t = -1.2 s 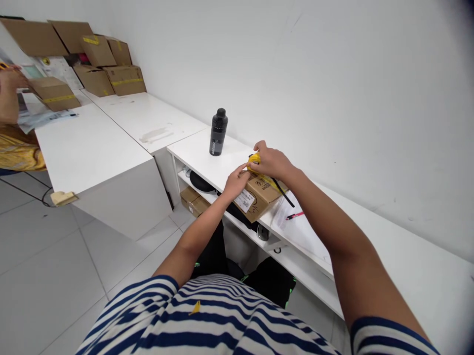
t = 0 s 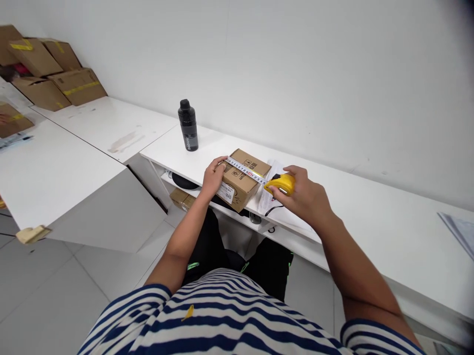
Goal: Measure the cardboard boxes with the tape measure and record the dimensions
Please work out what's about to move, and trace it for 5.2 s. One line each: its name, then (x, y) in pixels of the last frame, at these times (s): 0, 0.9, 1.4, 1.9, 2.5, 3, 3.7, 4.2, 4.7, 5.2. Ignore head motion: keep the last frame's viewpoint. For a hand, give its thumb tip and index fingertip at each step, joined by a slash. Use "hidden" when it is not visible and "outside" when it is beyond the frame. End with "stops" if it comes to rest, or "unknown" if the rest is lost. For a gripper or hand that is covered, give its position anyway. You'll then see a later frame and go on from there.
small cardboard box with yellow tape: (241, 179) (237, 165) stops
yellow tape measure: (281, 184) (316, 195) (269, 214) (255, 229) (254, 229) (254, 230) (253, 225) (253, 225) (253, 225) (249, 235)
red and black pen: (280, 194) (280, 194) (280, 194) (304, 193) (308, 198) (307, 199) (308, 198) (310, 199) (310, 198) (303, 198)
left hand: (223, 165)/(227, 158) (230, 167)/(223, 159) (277, 206)/(265, 193) (268, 228)/(260, 198) (264, 229)/(262, 202) (263, 230)/(262, 203) (260, 229)/(261, 203) (260, 228)/(262, 204) (260, 229)/(262, 204) (261, 238)/(261, 207)
right hand: (272, 187)/(282, 170) (321, 190)/(341, 174) (292, 201)/(294, 187) (295, 186)/(292, 187) (289, 191)/(289, 202) (289, 191)/(288, 201) (290, 192)/(289, 202) (291, 192)/(290, 202) (293, 192)/(294, 203) (300, 192)/(299, 188)

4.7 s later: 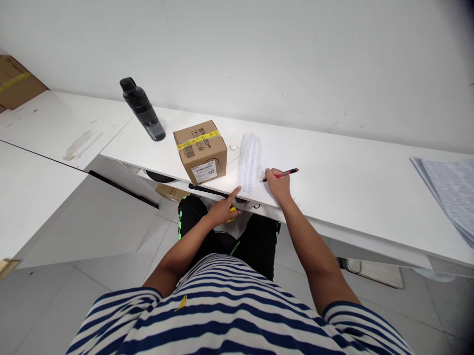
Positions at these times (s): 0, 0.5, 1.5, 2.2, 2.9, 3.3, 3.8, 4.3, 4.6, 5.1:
small cardboard box with yellow tape: (201, 152) (201, 152) (201, 152) (204, 159) (203, 158) (200, 157) (194, 155) (207, 168) stops
yellow tape measure: (233, 211) (229, 223) (215, 165) (230, 131) (214, 160) (214, 159) (235, 155) (189, 140) (185, 141) (201, 148)
red and black pen: (281, 175) (276, 173) hidden (246, 175) stops
left hand: (240, 213)/(239, 188) (239, 223)/(237, 192) (186, 181)/(181, 185) (182, 154)/(178, 167) (195, 128)/(191, 138) (187, 120)/(187, 129) (199, 175)/(188, 141) (190, 184)/(180, 163) (179, 159)/(178, 152) (181, 162)/(180, 149)
right hand: (266, 170)/(269, 181) (273, 169)/(273, 164) (211, 173)/(221, 147) (226, 135)/(235, 117) (199, 170)/(210, 154) (205, 168)/(215, 153) (228, 164)/(245, 144) (181, 149)/(186, 126) (181, 150)/(180, 130) (197, 158)/(194, 141)

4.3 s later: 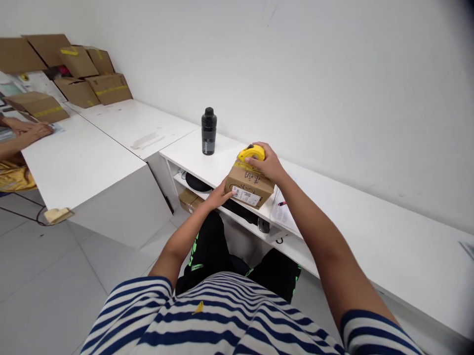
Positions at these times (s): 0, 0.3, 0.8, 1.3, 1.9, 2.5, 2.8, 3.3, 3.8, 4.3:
yellow tape measure: (253, 156) (246, 156) (258, 165) (297, 179) (294, 179) (294, 179) (295, 180) (277, 171) (247, 160) (246, 160)
left hand: (236, 192)/(230, 172) (235, 168)/(232, 163) (236, 171)/(237, 161) (235, 169)/(236, 160) (234, 169)/(236, 161) (235, 169)/(236, 160) (235, 169)/(236, 160) (234, 169)/(235, 160) (235, 171)/(232, 159) (236, 171)/(232, 162)
right hand: (246, 160)/(253, 145) (241, 161)/(244, 147) (254, 171)/(253, 158) (291, 185)/(292, 171) (290, 185)/(290, 171) (290, 186)/(291, 171) (290, 186)/(291, 171) (272, 177)/(273, 163) (243, 165)/(245, 151) (246, 168)/(248, 151)

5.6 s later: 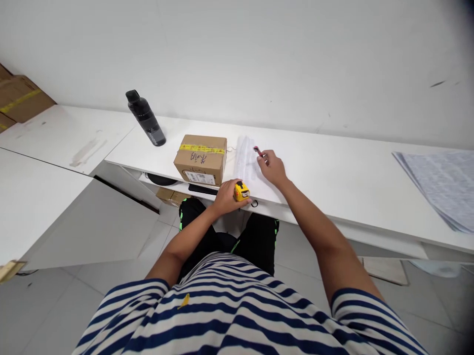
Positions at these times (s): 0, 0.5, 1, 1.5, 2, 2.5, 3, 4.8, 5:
yellow tape measure: (241, 191) (241, 191) (241, 191) (241, 191) (241, 191) (241, 191) (241, 191) (257, 154) (243, 152)
red and black pen: (260, 154) (274, 174) (272, 175) (274, 175) (275, 175) (276, 174) (277, 174) (252, 163) (252, 163)
left hand: (251, 201)/(243, 181) (250, 200)/(241, 181) (250, 201)/(241, 181) (250, 201)/(242, 181) (250, 201)/(241, 182) (250, 201)/(241, 181) (249, 201)/(241, 182) (173, 143)/(170, 143) (187, 149)/(182, 153)
right hand: (258, 159)/(257, 158) (254, 170)/(260, 179) (253, 172)/(259, 181) (254, 172)/(261, 180) (256, 173)/(262, 181) (258, 172)/(265, 180) (258, 170)/(262, 180) (249, 163)/(265, 142) (237, 159)/(248, 139)

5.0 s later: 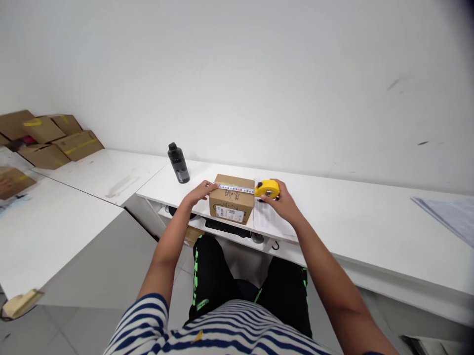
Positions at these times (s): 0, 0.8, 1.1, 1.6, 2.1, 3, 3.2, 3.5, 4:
yellow tape measure: (267, 189) (223, 223) (226, 205) (232, 205) (228, 217) (227, 217) (227, 217) (228, 217) (233, 214)
left hand: (217, 184)/(211, 188) (237, 166)/(232, 170) (243, 177)/(238, 180) (245, 180)/(239, 183) stops
right hand: (263, 195)/(271, 179) (216, 236)/(217, 217) (216, 210)/(222, 195) (218, 210)/(227, 195) (215, 220)/(225, 205) (215, 220)/(225, 204) (217, 220)/(224, 205) (217, 221)/(225, 204) (218, 223)/(232, 200)

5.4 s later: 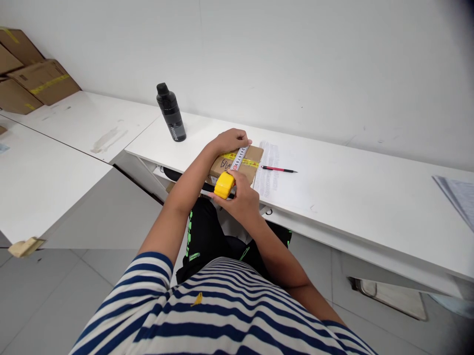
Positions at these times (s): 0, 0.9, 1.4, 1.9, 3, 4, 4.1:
yellow tape measure: (224, 184) (224, 186) (263, 205) (290, 211) (258, 144) (277, 159) (273, 156)
left hand: (252, 143)/(243, 147) (255, 132)/(241, 141) (294, 163)/(277, 164) (275, 177)/(267, 156) (218, 152)/(209, 137) (231, 136)/(220, 139) (232, 139)/(220, 138)
right hand: (209, 193)/(226, 170) (214, 194)/(227, 173) (245, 209)/(287, 201) (269, 212)/(311, 208) (250, 155)/(266, 122) (273, 165)/(281, 147) (270, 163)/(277, 147)

